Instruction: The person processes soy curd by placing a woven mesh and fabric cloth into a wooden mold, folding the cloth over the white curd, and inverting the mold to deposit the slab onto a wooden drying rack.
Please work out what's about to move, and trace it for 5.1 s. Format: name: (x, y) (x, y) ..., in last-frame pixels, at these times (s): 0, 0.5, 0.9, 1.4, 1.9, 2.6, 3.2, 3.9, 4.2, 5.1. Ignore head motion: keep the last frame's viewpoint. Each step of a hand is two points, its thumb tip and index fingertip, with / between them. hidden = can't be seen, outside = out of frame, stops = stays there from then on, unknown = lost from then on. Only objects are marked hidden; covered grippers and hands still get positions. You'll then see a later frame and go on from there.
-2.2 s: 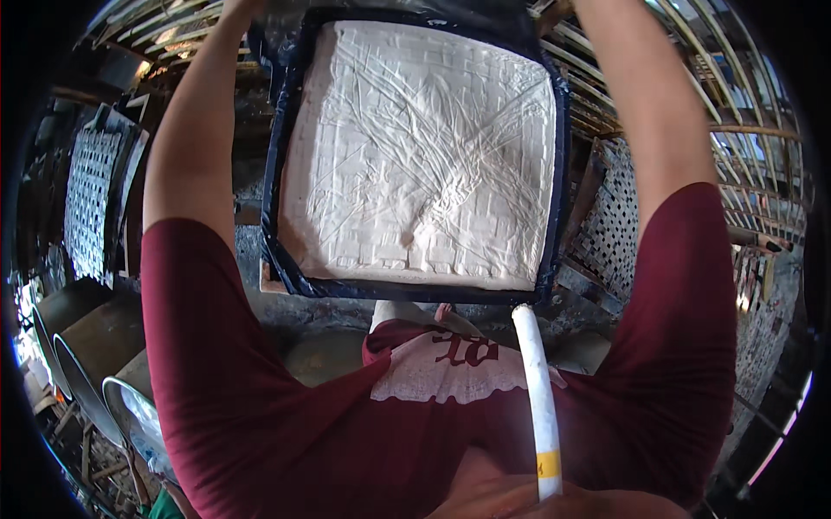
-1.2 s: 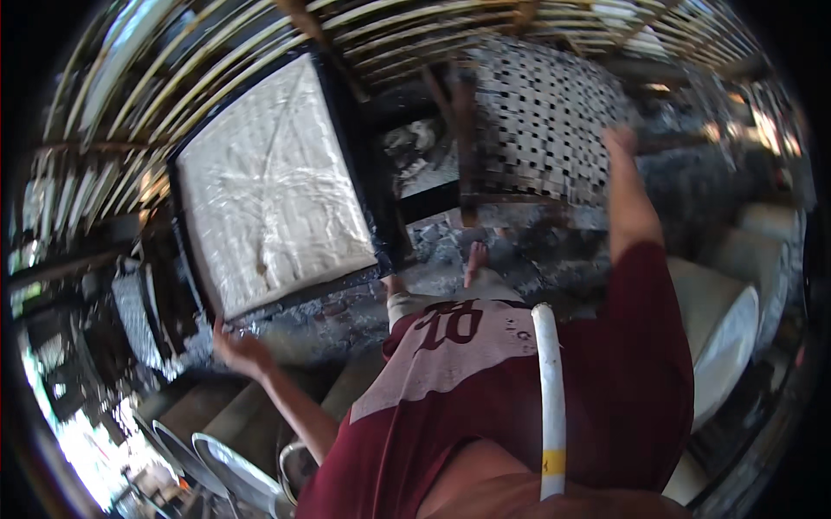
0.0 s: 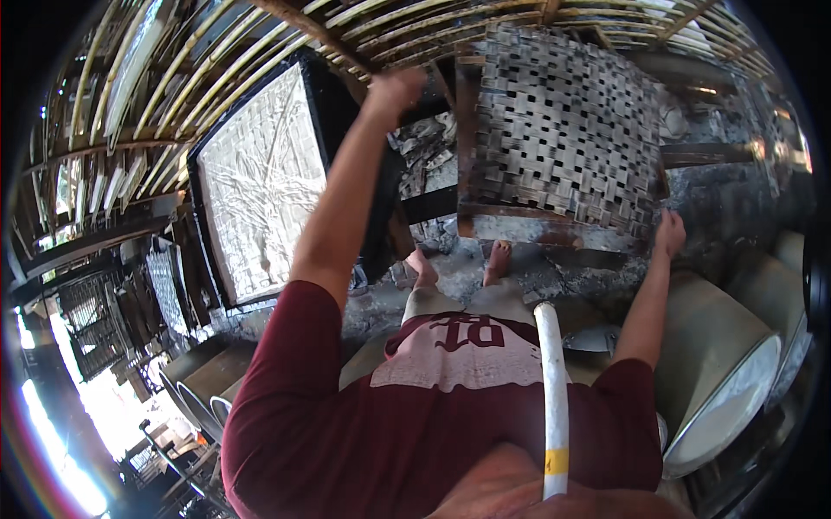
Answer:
woven bamboo mat: (569, 130) (574, 126) (360, 139) (269, 182) (277, 188) (277, 188) (277, 188) hidden hidden hidden
brown wooden board: (539, 228) (539, 228) (539, 228) (539, 228) (535, 163) (586, 130) (308, 168) (268, 191) (273, 192) (286, 181)
square wooden mold: (273, 188) (273, 188) (273, 188) (273, 188) (273, 188) (273, 188) (273, 188) (273, 188) (273, 188) (298, 180)
left hand: (425, 70)/(428, 76) (475, 98)/(473, 100) (244, 174)/(251, 182) (220, 225)/(209, 228) (457, 209)/(441, 183) (475, 160)/(466, 174) (234, 248)/(243, 243) (215, 257)/(223, 252) (220, 260)/(217, 248) (235, 260)/(242, 260)
right hand: (667, 217)/(670, 217) (666, 170)/(663, 181) (498, 157)/(514, 147) (328, 161)/(354, 149) (623, 180)/(634, 189) (672, 201)/(671, 209) (459, 215)/(463, 216) (344, 198)/(355, 215) (338, 205)/(361, 198) (375, 241)/(388, 233)

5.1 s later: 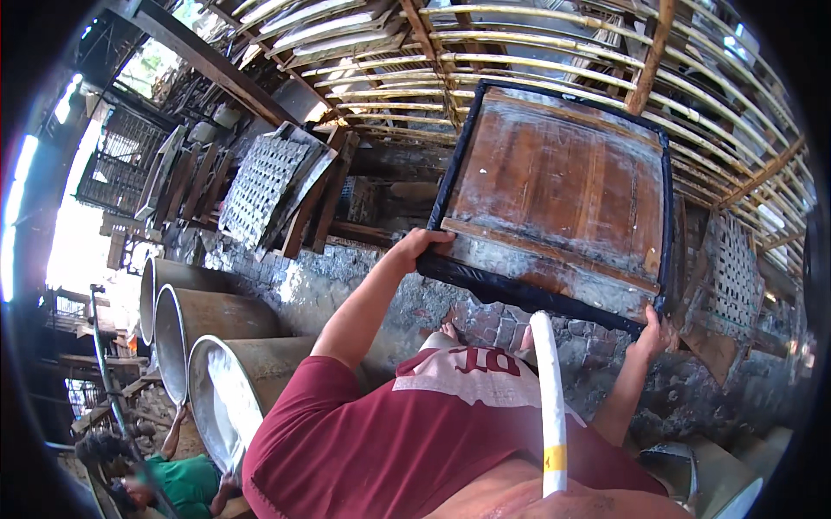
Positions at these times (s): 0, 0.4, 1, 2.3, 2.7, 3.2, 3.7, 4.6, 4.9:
dark blue cloth: (526, 296) (476, 290) (650, 216) (568, 290) (561, 314) (546, 342) hidden hidden (625, 201)
brown wooden board: (558, 201) (530, 201) (510, 218) hidden hidden hidden hidden hidden hidden
square wooden mold: (554, 208) (534, 208) (519, 226) (556, 198) (554, 210) (547, 237) (550, 224) (626, 211) (765, 279)
left hand: (448, 232)/(449, 238) (404, 217)/(400, 225) (386, 291)/(387, 288) (428, 259)/(468, 262) (439, 294)/(457, 274) (426, 325)/(442, 320) (414, 163)/(430, 182) (492, 68)/(500, 94) (694, 153)/(688, 168)
right hand: (651, 305)/(653, 304) (602, 328)/(600, 333) (594, 275)/(607, 236) (602, 258)/(589, 244) (617, 355)/(614, 350) (597, 404)/(600, 393) (674, 227)/(663, 246) (735, 225)/(723, 223) unknown

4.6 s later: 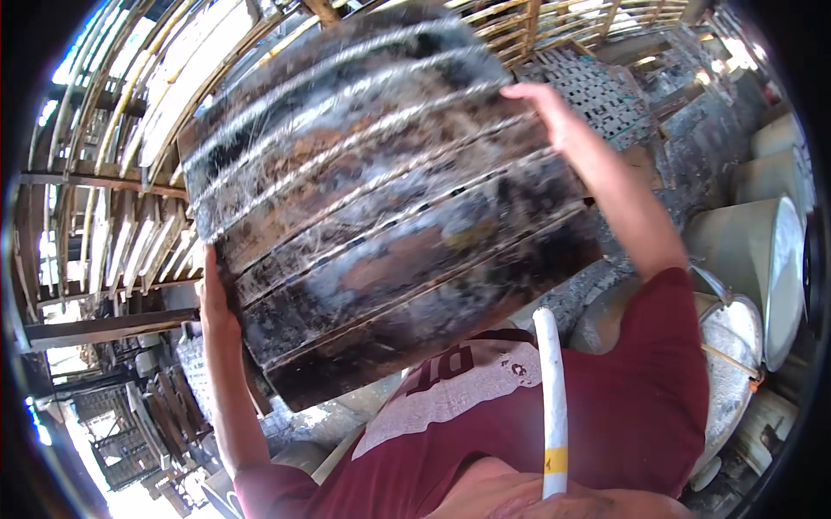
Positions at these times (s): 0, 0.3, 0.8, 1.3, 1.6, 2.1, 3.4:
dark blue cloth: hidden (358, 228) (358, 228) (380, 242) (385, 231) (386, 237) (260, 133)
square wooden mold: (390, 208) (582, 102) (590, 89) (574, 118) stops
left hand: (208, 244)/(236, 237) (390, 95)/(414, 100) (224, 283)/(221, 273) (313, 373)/(330, 368) (323, 352)/(335, 340) (304, 398)/(304, 371) (277, 90)/(259, 94)

